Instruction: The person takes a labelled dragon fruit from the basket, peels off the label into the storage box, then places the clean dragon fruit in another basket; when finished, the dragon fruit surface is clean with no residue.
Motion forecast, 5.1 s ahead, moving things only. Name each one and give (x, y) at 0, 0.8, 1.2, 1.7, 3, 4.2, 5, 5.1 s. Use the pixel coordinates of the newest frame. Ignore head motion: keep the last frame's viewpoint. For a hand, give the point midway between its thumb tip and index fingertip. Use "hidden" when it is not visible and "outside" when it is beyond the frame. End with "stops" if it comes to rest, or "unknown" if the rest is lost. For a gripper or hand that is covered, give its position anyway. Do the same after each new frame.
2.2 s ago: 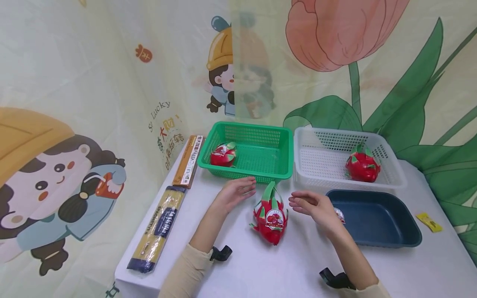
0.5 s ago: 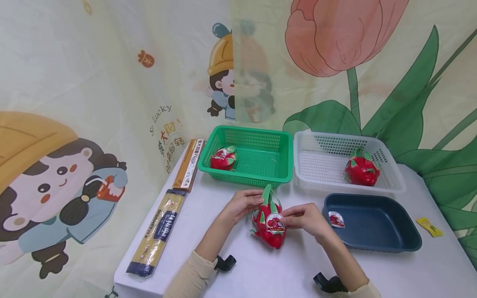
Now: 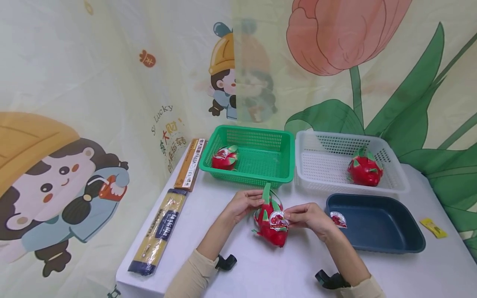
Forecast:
round red and white fruit label: (279, 221) (283, 216) (288, 213) (302, 210) (352, 203) (354, 221) stops
right hand: (283, 216) (286, 211) (292, 207) (306, 205) (357, 197) (361, 215) (362, 212) (363, 212)

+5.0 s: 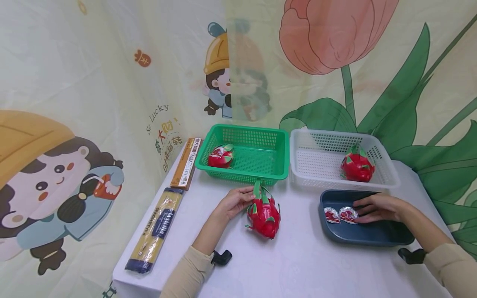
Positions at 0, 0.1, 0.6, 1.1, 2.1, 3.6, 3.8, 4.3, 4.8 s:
red dragon fruit: (264, 215) (264, 215) (264, 215) (264, 215) (263, 216) (265, 216) (268, 217) (291, 218) (314, 206)
left hand: (254, 192) (254, 192) (254, 191) (255, 192) (254, 193) (255, 192) (256, 190) (261, 186) (275, 184)
right hand: (355, 207) (356, 207) (357, 204) (349, 191) (285, 187) (274, 205) (277, 206) (300, 206) (324, 193)

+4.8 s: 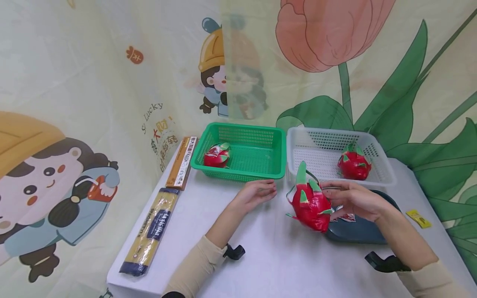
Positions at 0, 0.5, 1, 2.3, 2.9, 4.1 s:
red dragon fruit: (311, 205) (324, 182) (328, 159) (326, 164) (329, 164) (325, 163)
left hand: (272, 184) (285, 182) (293, 178) (292, 176) (293, 176) (289, 179)
right hand: (321, 193) (337, 170) (339, 151) (339, 156) (344, 156) (341, 147)

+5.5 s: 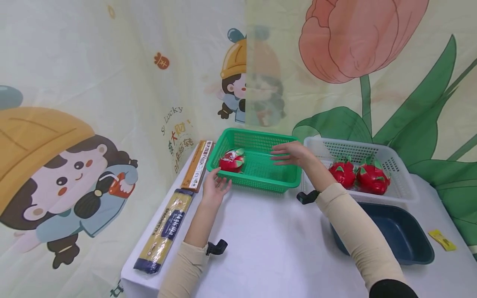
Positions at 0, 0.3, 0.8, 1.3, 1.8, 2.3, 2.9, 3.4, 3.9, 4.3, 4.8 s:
red dragon fruit: (231, 161) (231, 161) (231, 161) (231, 161) (231, 162) (231, 161) (235, 161) (241, 157) (250, 154) (258, 155) (265, 159)
left hand: (218, 170) (209, 166) stops
right hand: (273, 148) (261, 151) (249, 153) (242, 154) (236, 157) (237, 156) (241, 155) (248, 150) (258, 147) (266, 146) (274, 149)

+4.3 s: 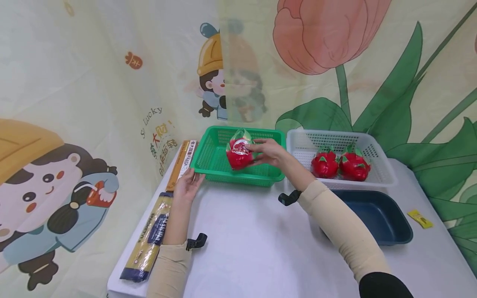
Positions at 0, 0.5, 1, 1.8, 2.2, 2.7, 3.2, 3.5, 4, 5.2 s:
red dragon fruit: (240, 152) (248, 155) (258, 160) (271, 179) (272, 192) (271, 210) (269, 219) (270, 216) (268, 212) (266, 214)
left hand: (191, 168) (192, 167) (192, 167) (192, 167) (193, 167) (192, 168) (192, 167) (193, 167) (192, 167) (251, 193)
right hand: (248, 142) (256, 145) (269, 150) (283, 167) (284, 181) (283, 199) (280, 208) (281, 205) (280, 204) (283, 202)

